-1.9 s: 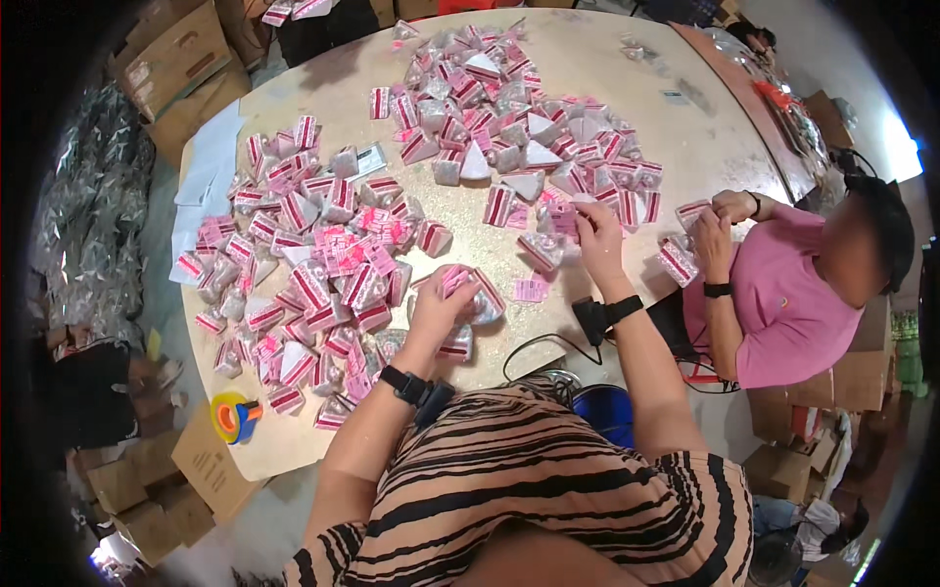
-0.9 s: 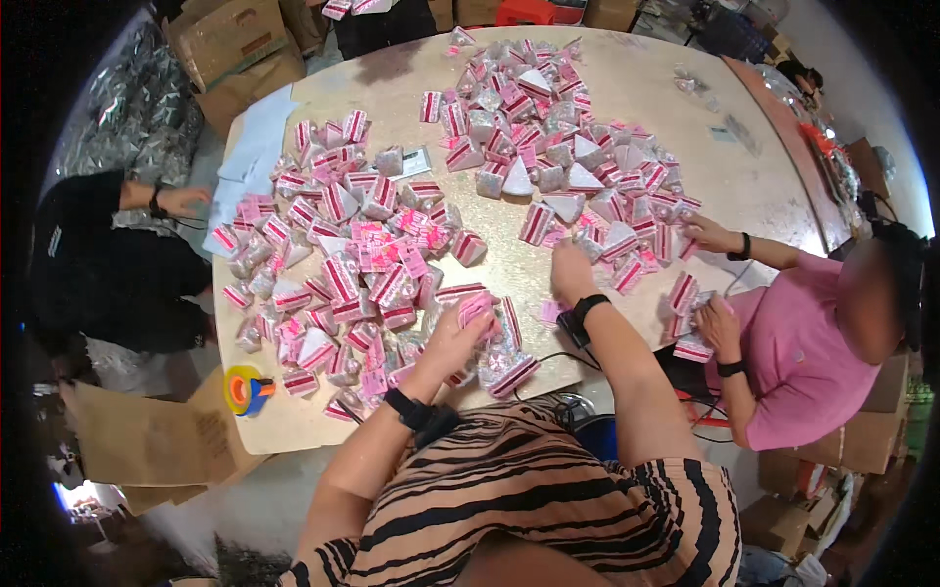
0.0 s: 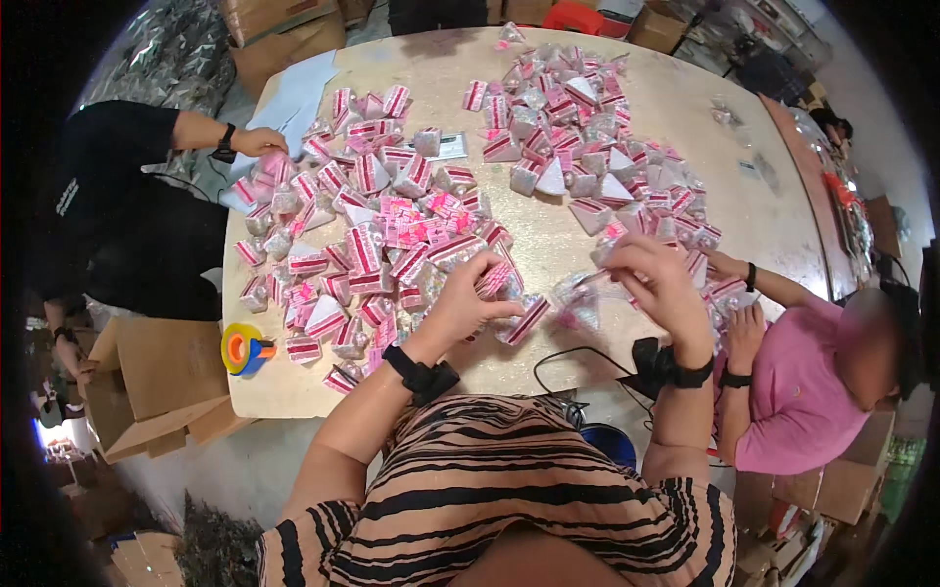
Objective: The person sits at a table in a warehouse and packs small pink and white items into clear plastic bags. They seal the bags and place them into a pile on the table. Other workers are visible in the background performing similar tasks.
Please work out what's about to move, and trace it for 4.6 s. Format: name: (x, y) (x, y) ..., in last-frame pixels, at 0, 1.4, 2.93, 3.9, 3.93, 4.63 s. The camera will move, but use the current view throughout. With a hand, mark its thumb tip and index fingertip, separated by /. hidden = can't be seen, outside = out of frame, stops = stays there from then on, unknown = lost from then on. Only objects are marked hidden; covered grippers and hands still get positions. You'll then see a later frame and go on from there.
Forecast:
bunch of bagged pink and white cake-slice toys: (492, 291) (480, 382) (484, 369) (498, 366) (498, 366) (492, 353)
left hand: (518, 311)/(507, 270) (501, 321)/(510, 307) (489, 315)/(494, 327) (513, 304)/(517, 314) (513, 302)/(518, 313) (520, 311)/(531, 302)
right hand: (619, 275)/(614, 263) (480, 352)/(475, 299) (615, 278)/(613, 277) (530, 319)/(534, 315) (530, 320)/(533, 316) (526, 296)/(533, 288)

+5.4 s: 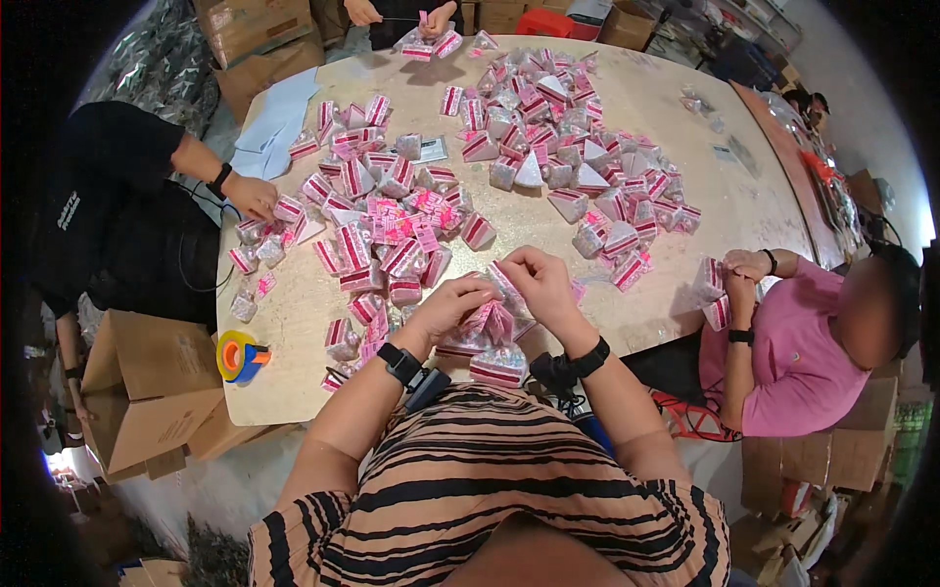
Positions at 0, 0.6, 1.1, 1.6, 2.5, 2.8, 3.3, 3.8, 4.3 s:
bunch of bagged pink and white cake-slice toys: (488, 330) (456, 320) (467, 321) stops
left hand: (489, 292)/(500, 297) (451, 272)/(457, 278) (457, 276)/(459, 283) (479, 266)/(484, 276) (478, 287)/(469, 294) (467, 278)/(475, 277) (472, 277)/(479, 281) (471, 281)/(474, 297) (473, 286)/(469, 274)
right hand: (505, 269)/(507, 271) (462, 297)/(469, 292) (511, 273)/(514, 270) (493, 269)/(495, 266) (508, 250)/(506, 253) (488, 288)/(492, 284) (488, 285)/(475, 279) (484, 289)/(477, 277) (528, 262)/(525, 261)

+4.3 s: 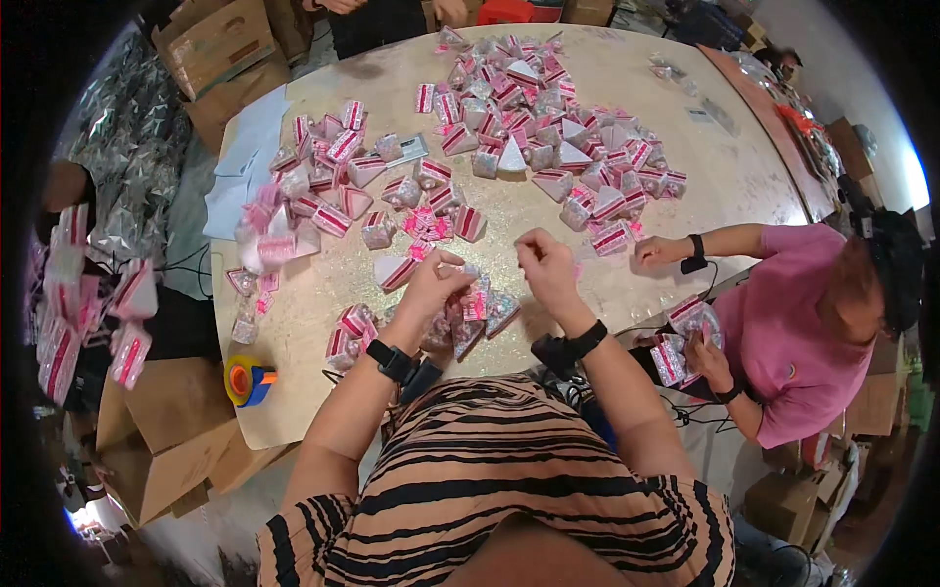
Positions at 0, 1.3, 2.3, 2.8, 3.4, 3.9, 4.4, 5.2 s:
left hand: (470, 277)/(464, 266) (457, 272)/(460, 274) (465, 274)/(467, 279) (466, 276)/(466, 288) (454, 271)/(461, 280) (467, 282)/(470, 287) (455, 269)/(463, 273) (453, 282)/(457, 295)
right hand: (521, 246)/(518, 245) (479, 253)/(476, 248) (497, 253)/(498, 248) (484, 268)/(472, 253) (520, 259)/(521, 261) (473, 277)/(475, 272) (474, 279)/(464, 275) (467, 288)/(459, 275)

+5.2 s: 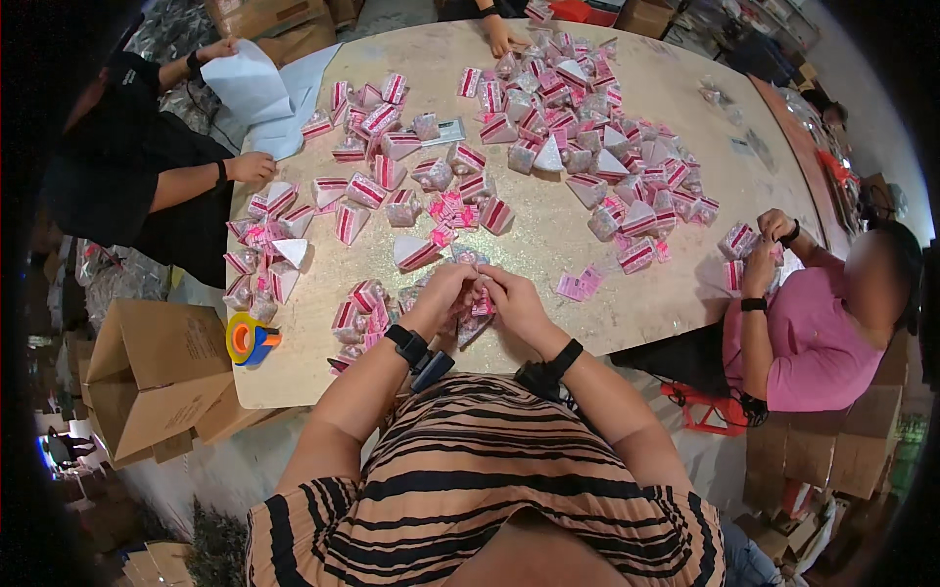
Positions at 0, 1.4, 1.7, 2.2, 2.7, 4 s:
bunch of bagged pink and white cake-slice toys: (467, 301) (440, 277) (418, 244) stops
bunch of bagged pink and white cake-slice toys: hidden hidden (639, 216) (568, 283) (551, 288) (567, 292)
bagged cake-slice toy with pink tag: (636, 255) (636, 255) (636, 255) (636, 255) (635, 261) (575, 309)
left hand: (473, 271)/(475, 285) (432, 220)/(429, 215) (497, 219)/(507, 238) (553, 248)/(558, 256) (545, 256)/(552, 251) (562, 242)/(565, 262)
right hand: (487, 280)/(481, 265) (604, 230)/(602, 222) (634, 234)/(646, 208) (588, 307)/(583, 266) (634, 258)/(650, 241) (588, 322)/(567, 277)

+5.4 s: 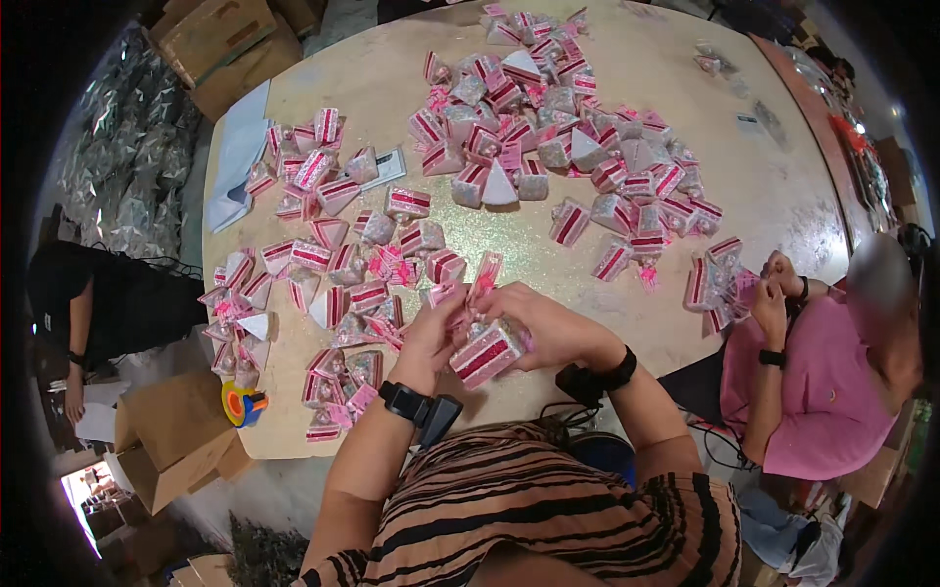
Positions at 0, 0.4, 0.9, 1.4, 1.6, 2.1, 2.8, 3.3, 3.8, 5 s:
bunch of bagged pink and white cake-slice toys: (477, 335) (478, 341) (478, 321) (473, 330) (472, 333) (467, 348) (473, 307) (464, 324) (470, 333) (473, 384)
bagged cake-slice toy with pink tag: (570, 222) (570, 222) (543, 224) (635, 307) hidden hidden hidden hidden hidden hidden
bagged cake-slice toy with pink tag: (498, 185) (498, 185) (498, 185) (498, 185) (498, 185) (499, 186) (511, 285) hidden hidden hidden
bagged cake-slice toy with pink tag: (533, 181) (533, 181) (533, 181) (533, 181) (533, 181) (533, 181) (533, 181) (533, 175) (489, 287) hidden
left hand: (452, 282)/(468, 292) (451, 283)/(467, 292) (465, 283)/(477, 295) (439, 279)/(467, 294) (441, 286)/(469, 303) (460, 311)/(476, 324) (464, 262)/(478, 269) (449, 295)/(454, 293) (446, 294)/(461, 286) (478, 352)/(475, 342)
right hand: (515, 367)/(488, 320) (522, 341)/(493, 298) (542, 240)/(554, 206) (637, 312)/(640, 286) (613, 277)/(616, 251) (496, 209)/(492, 173) (544, 317)/(518, 257) (524, 189)/(547, 165) (513, 319)/(522, 278) (555, 381)/(553, 377)

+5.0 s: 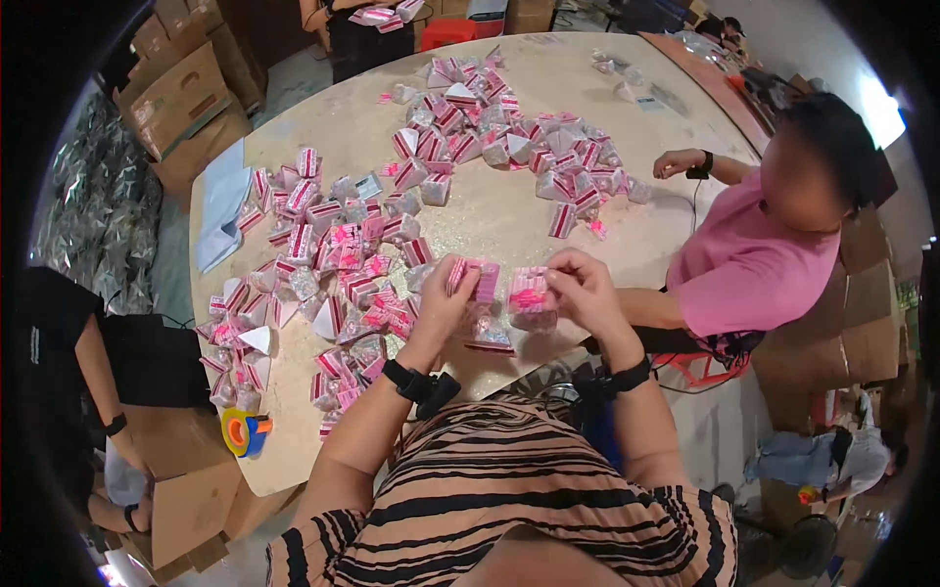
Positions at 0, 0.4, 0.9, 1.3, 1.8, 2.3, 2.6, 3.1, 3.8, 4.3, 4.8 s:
bunch of bagged pink and white cake-slice toys: (479, 308) (483, 334) (466, 330) (479, 336) (475, 334) (469, 308) (474, 310) (474, 328) (478, 344) stops
bagged cake-slice toy with pink tag: (532, 298) (489, 318) hidden hidden hidden hidden hidden hidden hidden hidden hidden
bagged cake-slice toy with pink tag: (561, 220) (561, 220) (561, 220) (561, 220) (542, 208) (485, 321) (483, 333) (484, 342) hidden hidden hidden
left hand: (478, 273)/(472, 271) (470, 295)/(473, 293) (450, 297)/(465, 300) (464, 313)/(471, 310) (449, 290)/(461, 301) (459, 268)/(466, 272) (465, 279)/(467, 284) (445, 265)/(471, 284) (437, 268)/(470, 281) (436, 270)/(477, 284) (435, 269)/(473, 289)
right hand: (546, 272)/(543, 272) (499, 294)/(494, 290) (476, 307)/(470, 306) (512, 248)/(522, 235) (541, 213)/(554, 192) (508, 338)/(479, 301) (497, 318)/(487, 287) (489, 296)/(482, 288) (464, 330)/(452, 276) (475, 335)/(457, 289) (474, 338)/(459, 291)

